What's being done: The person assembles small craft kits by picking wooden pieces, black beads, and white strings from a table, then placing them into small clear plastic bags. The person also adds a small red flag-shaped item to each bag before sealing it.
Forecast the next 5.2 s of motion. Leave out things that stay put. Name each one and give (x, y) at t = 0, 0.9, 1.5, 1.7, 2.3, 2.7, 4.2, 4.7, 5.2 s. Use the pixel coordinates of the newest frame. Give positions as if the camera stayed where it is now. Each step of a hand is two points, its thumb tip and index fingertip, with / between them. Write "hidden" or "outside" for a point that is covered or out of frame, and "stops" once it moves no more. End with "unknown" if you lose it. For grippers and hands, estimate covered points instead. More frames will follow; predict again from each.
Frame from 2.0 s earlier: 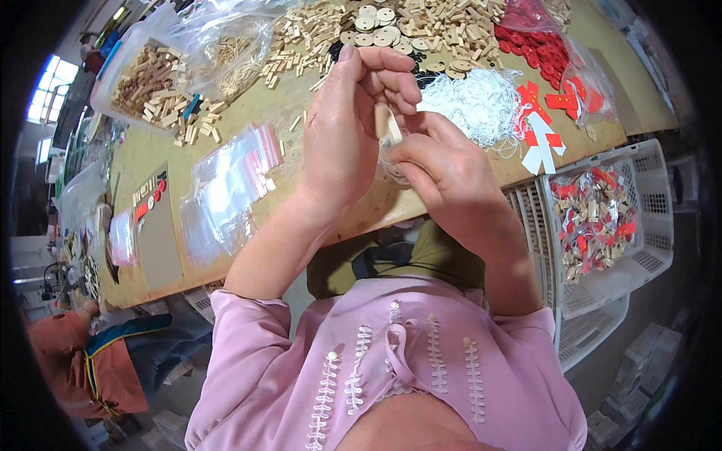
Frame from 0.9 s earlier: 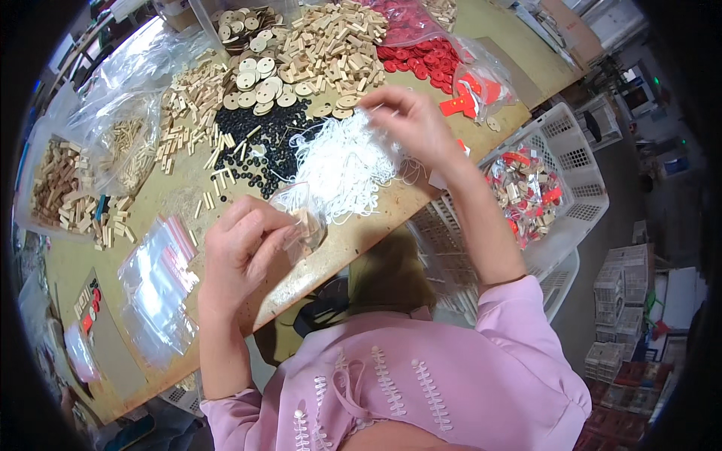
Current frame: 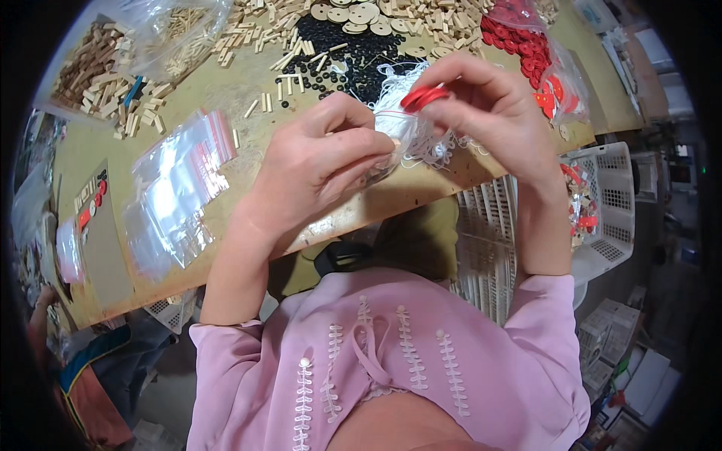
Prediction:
small clear zip bag: (386, 147) (372, 134) (377, 128) (379, 135) (369, 165) (354, 159) (410, 236) (372, 252) (324, 198)
red plastic discs: (424, 98) (377, 127) (381, 128) (378, 136) hidden hidden hidden hidden hidden
red flag strip: hidden hidden (521, 139) (491, 116) (376, 160) (356, 166) (410, 238) (373, 251) (326, 198)
white string: hidden hidden hidden hidden hidden hidden (321, 159) (340, 152) (229, 136)
left hand: (378, 158)/(385, 145) (362, 143)/(369, 132) (367, 147)/(373, 133) (368, 152)/(372, 141) (369, 152)/(368, 138) (359, 136)/(355, 123) (293, 158)/(293, 152) (331, 166)/(325, 156) (205, 139)/(209, 136)
right hand: (430, 105)/(419, 84) (514, 174)/(524, 154) (544, 146)/(540, 134) (531, 121)/(519, 102) (402, 129)/(388, 133) (375, 135)/(371, 144) (430, 243)/(430, 239) (404, 259)/(401, 256) (354, 211)/(345, 206)

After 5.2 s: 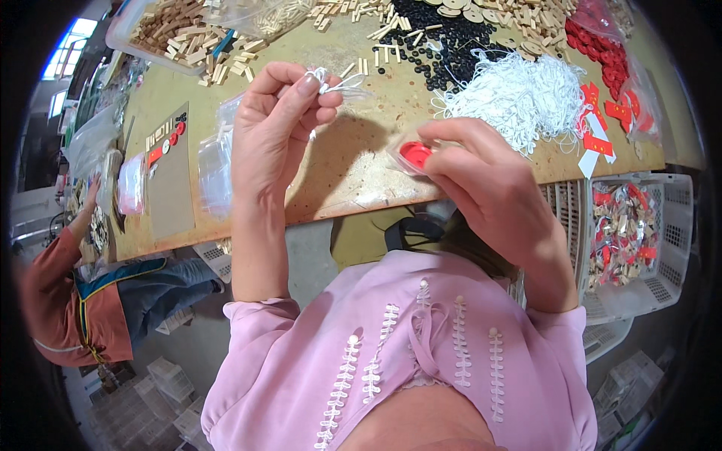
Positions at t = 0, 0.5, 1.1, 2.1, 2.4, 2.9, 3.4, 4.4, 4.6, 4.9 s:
small clear zip bag: (413, 154) (409, 150) (394, 158) (431, 185) (588, 187) hidden hidden hidden hidden hidden
small clear zip bag: hidden hidden hidden hidden hidden hidden (285, 148) (408, 140) (411, 152) (404, 150)
red flag strip: (415, 154) (407, 152) hidden (431, 191) (585, 191) hidden hidden hidden hidden hidden
white string: (328, 82) (410, 141) hidden hidden hidden hidden hidden hidden hidden hidden
left hand: (304, 81)/(308, 80) (391, 168)/(385, 143) (402, 165)/(396, 135) (393, 176)/(389, 171) (419, 191)/(418, 189) (291, 138)/(272, 140) (273, 144)/(270, 142) (387, 164)/(382, 166) (383, 156)/(377, 156) (394, 188)/(387, 184)
right hand: (439, 173)/(433, 165) (426, 168)/(420, 160) (427, 160)/(420, 152) (453, 166)/(450, 160) (624, 206)/(626, 194) (579, 168)/(575, 155) (404, 176)/(393, 168) (395, 159)/(403, 170) (395, 168)/(403, 183) (420, 155)/(421, 166)

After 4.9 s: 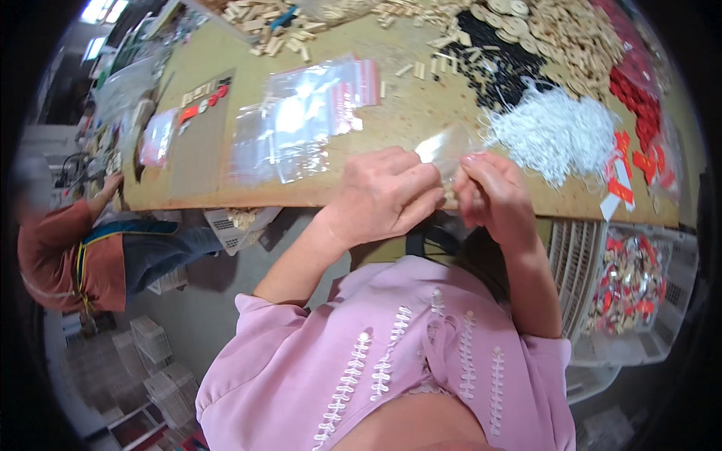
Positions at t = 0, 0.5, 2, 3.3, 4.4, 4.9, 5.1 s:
small clear zip bag: (447, 156) (381, 172) (421, 125) (416, 136) (418, 97) (429, 190) (448, 204)
bunch of flat wooden pieces: hidden hidden (430, 133) (425, 148) (419, 115) hidden hidden
bunch of thin wooden sticks: hidden hidden hidden (423, 45) (403, 57) hidden hidden
left hand: (430, 190)/(425, 185) (361, 169)/(362, 160) (382, 29)/(361, 21) (425, 54)/(412, 47) (394, 49)/(395, 51) (465, 83)/(467, 78) (499, 95)/(498, 70)
right hand: (461, 163)/(459, 174) (419, 178)/(414, 171) (422, 96)/(413, 92) (412, 112)/(404, 112) (425, 90)/(423, 85) (450, 192)/(446, 185) (467, 213)/(467, 207)

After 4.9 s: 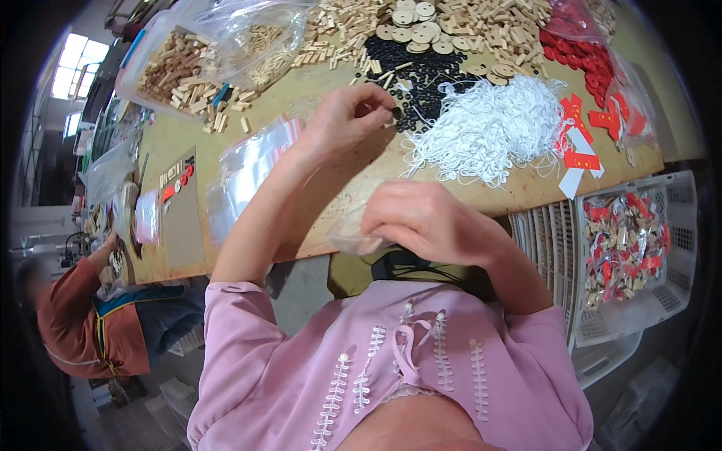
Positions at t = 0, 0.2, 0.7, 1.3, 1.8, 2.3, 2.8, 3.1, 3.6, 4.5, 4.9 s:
small clear zip bag: (357, 232) (381, 239) (387, 244) (385, 241) (380, 239) (379, 240) (411, 167) (394, 144) (391, 152) (494, 170) (494, 158)
handful of black beads: hidden hidden (422, 99) (398, 111) (388, 114) (392, 111) (336, 90) (352, 111) (405, 136) (486, 184) hidden
round wooden disc: hidden hidden hidden hidden hidden hidden hidden hidden hidden (471, 57) (491, 141)
left hand: (388, 111)/(390, 105) (427, 110)/(422, 84) (426, 94)/(428, 92) (375, 85)/(414, 94) (376, 92)/(408, 83) (374, 95)/(412, 80) (310, 73)/(339, 60) (304, 84)/(349, 65) (299, 101)/(372, 86) (471, 58)/(468, 54) (500, 121)/(500, 111)
right hand: (378, 228)/(371, 224) (403, 242)/(399, 237) (410, 245)/(407, 243) (412, 242)/(405, 238) (403, 236)/(399, 232) (403, 238)/(397, 235) (429, 188)/(423, 180) (395, 175)/(394, 166) (384, 180)/(381, 162) (511, 190)/(515, 181) (509, 175)/(512, 165)

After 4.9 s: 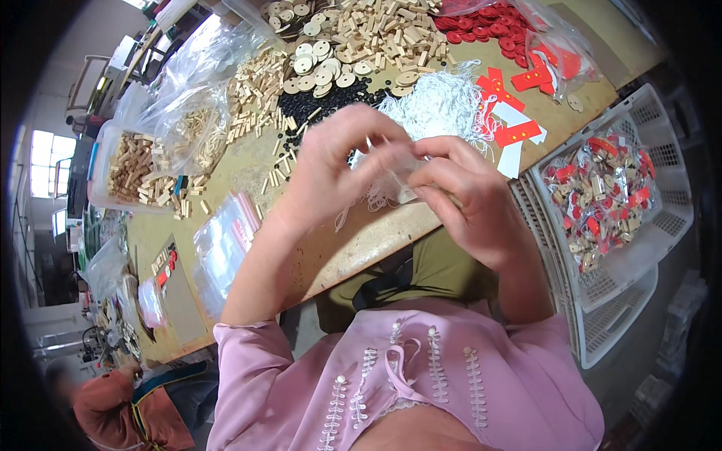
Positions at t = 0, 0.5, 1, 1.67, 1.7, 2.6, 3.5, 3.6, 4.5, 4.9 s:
small clear zip bag: (400, 178) (404, 182) (406, 183) (380, 192) (381, 191) (396, 191) (386, 198) (392, 192) (338, 208) (365, 195)
round wooden disc: (393, 163) (404, 191) (405, 193) hidden hidden (394, 202) (387, 209) (394, 204) hidden hidden
bunch of wooden blocks: hidden hidden hidden hidden hidden (380, 70) (367, 70) (366, 77) (369, 133) (370, 174)
left hand: (395, 141)/(392, 130) (382, 65)/(369, 54) (370, 71)/(366, 68) (386, 152)/(389, 130) (394, 155)/(394, 134) (378, 74)/(372, 71) (373, 80)/(370, 66) (374, 88)/(373, 73) (322, 212)/(322, 185) (342, 202)/(336, 201)
right hand: (424, 188)/(420, 179) (430, 200)/(425, 194) (433, 196)/(427, 190) (403, 204)/(397, 197) (403, 206)/(397, 200) (413, 216)/(411, 207) (412, 212)/(404, 204) (417, 204)/(412, 196) (364, 217)/(356, 212) (427, 90)/(414, 80)

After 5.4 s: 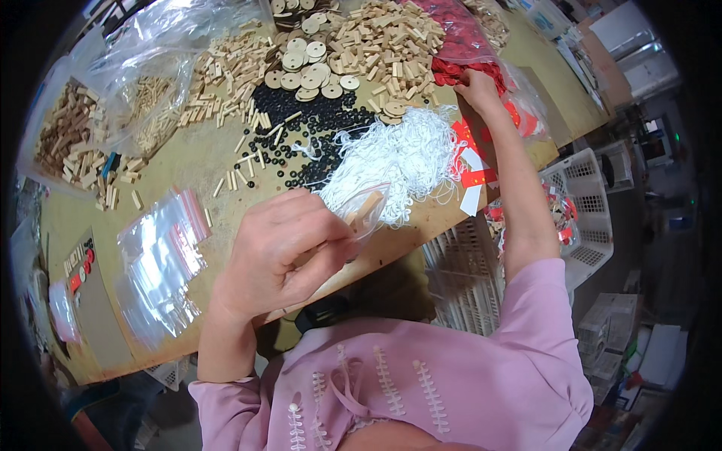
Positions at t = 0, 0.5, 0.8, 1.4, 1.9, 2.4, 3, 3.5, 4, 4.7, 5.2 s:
small clear zip bag: (357, 219) (339, 189) (343, 196) (339, 209) (354, 220) (333, 203) (321, 201) (315, 221) (310, 233) (310, 233) (304, 238)
bunch of wooden blocks: (364, 210) (345, 170) (355, 177) hidden hidden hidden hidden hidden hidden hidden hidden
red plastic discs: hidden (465, 92) (372, 147) (348, 185) (354, 207) (335, 193) (322, 189) (316, 211) (315, 231) hidden hidden
red flag strip: (477, 177) (477, 177) (477, 177) (477, 177) (477, 177) (470, 171) (487, 133) (343, 164) (334, 179) (318, 221) (306, 238)
left hand: (341, 245)/(341, 242) (329, 195)/(322, 189) (336, 200)/(331, 192) (341, 200)/(336, 193) (333, 215)/(333, 207) (317, 201)/(311, 196) (308, 192)/(306, 187) (302, 226)/(300, 220) (306, 226)/(297, 218) (302, 216)/(301, 212) (298, 213)/(292, 209)
right hand: (455, 85)/(462, 79) (461, 92)/(461, 88) (381, 157)/(364, 139) (372, 181)/(355, 173) (390, 204)/(381, 194) (480, 170)/(491, 168) (513, 133)/(510, 119) (392, 129)/(364, 119) (369, 139)/(342, 134) (336, 182)/(324, 181) (321, 213)/(318, 210)

